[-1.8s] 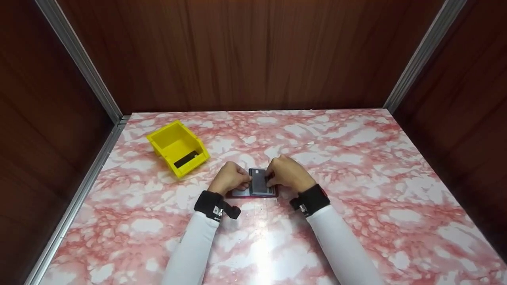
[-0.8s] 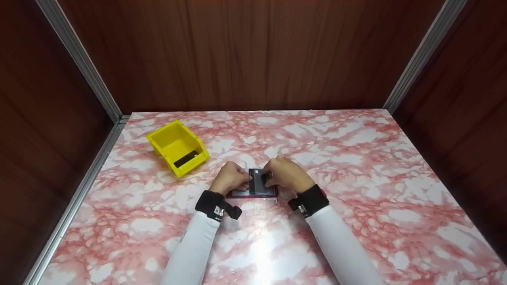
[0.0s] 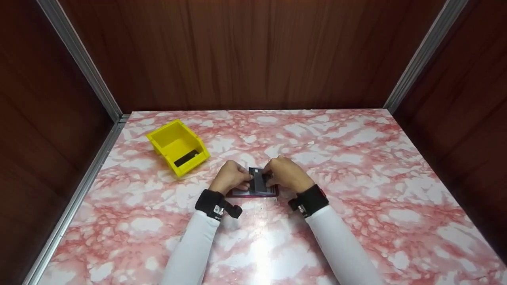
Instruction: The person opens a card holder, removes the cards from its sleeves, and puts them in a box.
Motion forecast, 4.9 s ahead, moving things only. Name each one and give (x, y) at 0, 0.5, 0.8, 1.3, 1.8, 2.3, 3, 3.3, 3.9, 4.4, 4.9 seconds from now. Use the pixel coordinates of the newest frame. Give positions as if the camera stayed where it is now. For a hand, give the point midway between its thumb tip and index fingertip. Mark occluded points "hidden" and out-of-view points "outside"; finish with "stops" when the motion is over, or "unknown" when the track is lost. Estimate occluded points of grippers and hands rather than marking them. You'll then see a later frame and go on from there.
black chip card: (257, 180) (255, 179) (255, 179) (253, 179) (250, 177) (246, 175) (225, 162) (199, 151) (182, 144) (187, 149) (189, 151)
left hand: (255, 175) (254, 175) (254, 174) (253, 174) (250, 172) (245, 170) (225, 155) (199, 141) (180, 139) (185, 144) (186, 145)

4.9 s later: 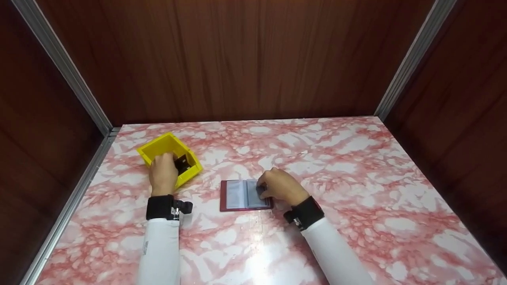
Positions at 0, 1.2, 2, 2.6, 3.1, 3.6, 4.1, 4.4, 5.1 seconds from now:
left hand: (178, 158) (234, 188) (238, 191) (238, 192) (237, 191) (237, 191) (237, 191) (232, 187) (227, 188)
right hand: (262, 191) (267, 187) (264, 191) (259, 197) (256, 191) (254, 188) (257, 178) (255, 179) (240, 200)

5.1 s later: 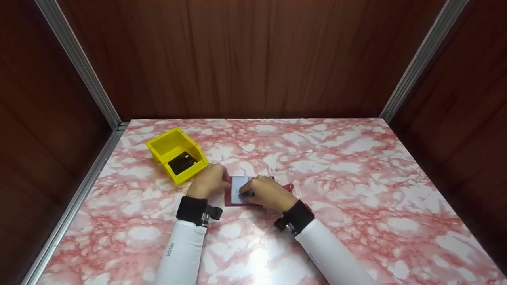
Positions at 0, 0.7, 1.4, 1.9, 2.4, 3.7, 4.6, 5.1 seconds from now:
left hand: (232, 183) (246, 177) (254, 182) stops
right hand: (245, 196) (270, 177) (272, 186) (270, 185) (271, 187) (267, 188) (269, 187) (268, 183)

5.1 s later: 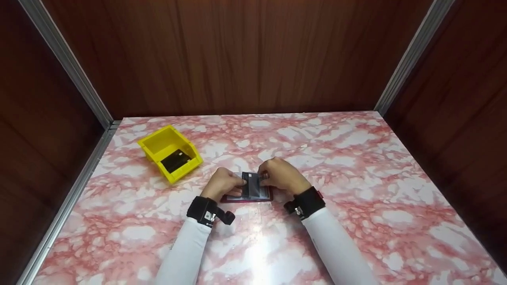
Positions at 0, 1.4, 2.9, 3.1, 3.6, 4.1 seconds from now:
black chip card: (251, 184) (249, 183) (235, 175) (233, 173) (228, 168) (217, 158)
left hand: (248, 181) (248, 178) (236, 170) (233, 168) (225, 162) (213, 151)

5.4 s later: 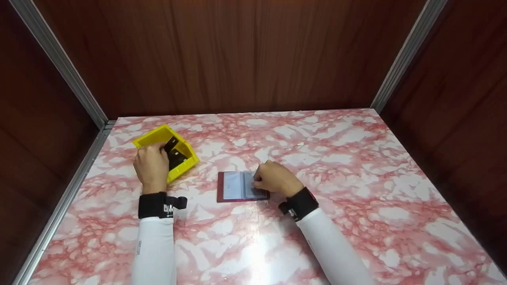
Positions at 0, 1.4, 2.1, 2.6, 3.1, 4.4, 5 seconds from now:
black chip card: (169, 146) (168, 160) stops
left hand: (167, 143) (166, 143) (208, 144) (236, 179) (237, 182) (236, 181) (234, 179)
right hand: (260, 183) (260, 183) (261, 182) (262, 182) (263, 182) (259, 173) (261, 170)

